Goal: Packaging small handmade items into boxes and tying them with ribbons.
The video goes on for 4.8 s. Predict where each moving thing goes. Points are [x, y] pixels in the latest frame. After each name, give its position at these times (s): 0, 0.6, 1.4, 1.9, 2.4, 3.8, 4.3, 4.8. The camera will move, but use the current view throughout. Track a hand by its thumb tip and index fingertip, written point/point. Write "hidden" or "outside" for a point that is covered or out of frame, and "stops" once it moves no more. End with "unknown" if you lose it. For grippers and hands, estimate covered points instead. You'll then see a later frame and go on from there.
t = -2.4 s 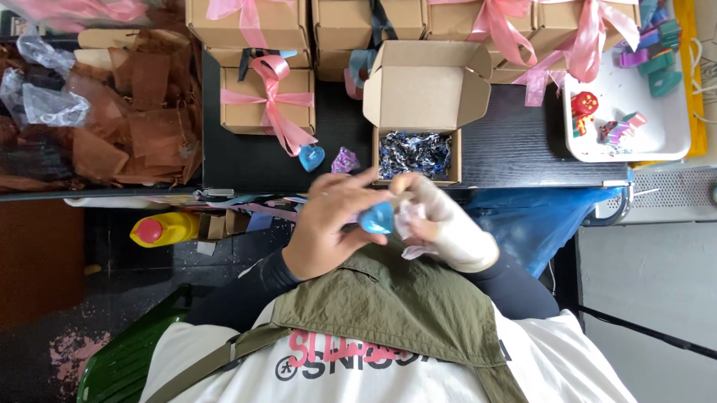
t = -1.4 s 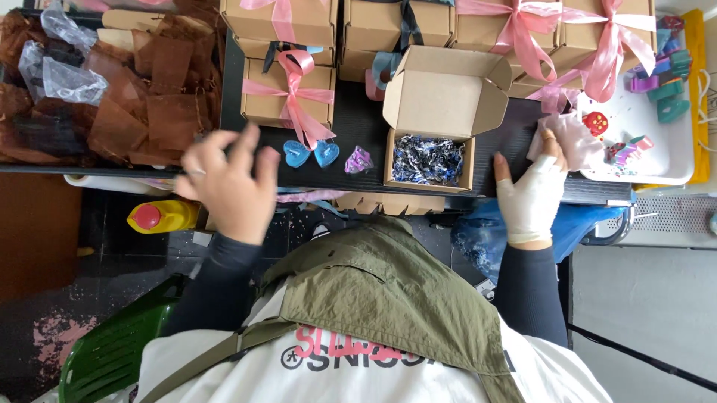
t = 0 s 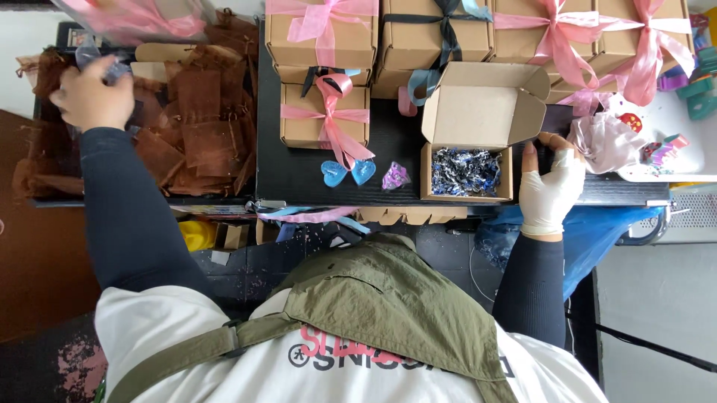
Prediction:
black organza drawstring pouch: hidden [110, 100] [80, 54] [398, 185] [448, 219] [370, 223] [351, 213] [368, 210]
small clear plastic bag: [112, 71] [70, 85] [120, 101] [412, 223] [436, 242] [378, 271] [381, 270] [385, 268]
purple glitter resin piece: [395, 177] [395, 177] [395, 177] [395, 177] [395, 177] [395, 177] [421, 190] [454, 206]
left hand: [121, 78]/[110, 60] [64, 79]/[61, 86] [73, 87]/[86, 113] [379, 193]/[383, 192] [403, 217]/[384, 224] [398, 257]/[394, 223] [372, 216]/[354, 196] [393, 246]/[393, 223]
right hand: [528, 146]/[544, 139] [533, 146]/[545, 138] [570, 164]/[577, 166] [426, 216]/[449, 186] [477, 214]/[512, 200] [419, 189]/[408, 168] [400, 182]/[371, 151] [470, 221]/[455, 146]

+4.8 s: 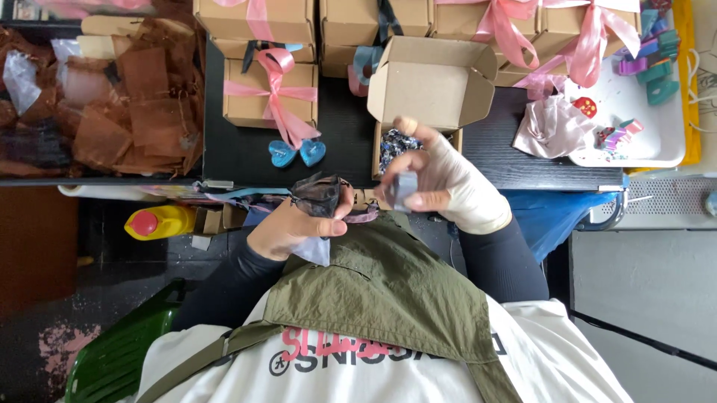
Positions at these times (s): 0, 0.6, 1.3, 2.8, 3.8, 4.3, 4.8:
black organza drawstring pouch: [317, 195] [372, 202] [375, 202] [383, 203] [395, 196] [392, 205] [391, 203]
small clear plastic bag: [313, 250] hidden hidden hidden hidden [370, 236] [375, 232]
purple glitter resin piece: [401, 188] [427, 188] [406, 204] [387, 198] [399, 207] [390, 215] [390, 210]
left hand: [343, 230]/[344, 208] [375, 212]/[377, 179] [374, 210]/[379, 177] [409, 227]/[398, 179] [399, 195]/[393, 184] [362, 171]/[396, 168] [335, 158]/[358, 129]
right hand: [414, 201]/[400, 126] [440, 178]/[422, 156] [391, 230]/[416, 193] [399, 205]/[404, 203] [415, 199]/[446, 151] [428, 192]/[436, 180] [466, 202]/[482, 189]

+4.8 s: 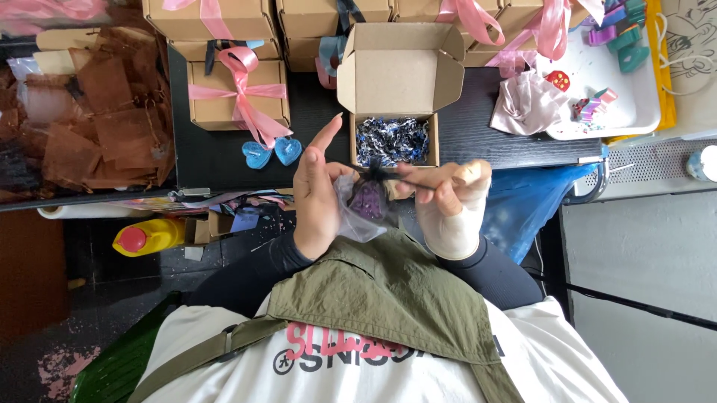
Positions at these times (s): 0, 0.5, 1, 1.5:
black organza drawstring pouch: [370, 195] [377, 182] [438, 136] [410, 144]
small clear plastic bag: [357, 225] [370, 208] hidden hidden
purple glitter resin piece: [369, 201] [379, 188] [432, 150] [404, 157]
left hand: [309, 153]/[332, 122] [334, 134]/[356, 113] [381, 169]/[368, 145] [376, 179]/[372, 172]
right hand: [444, 187]/[458, 173] [389, 198]/[400, 133] [430, 137]/[459, 92] [398, 147]/[401, 125]

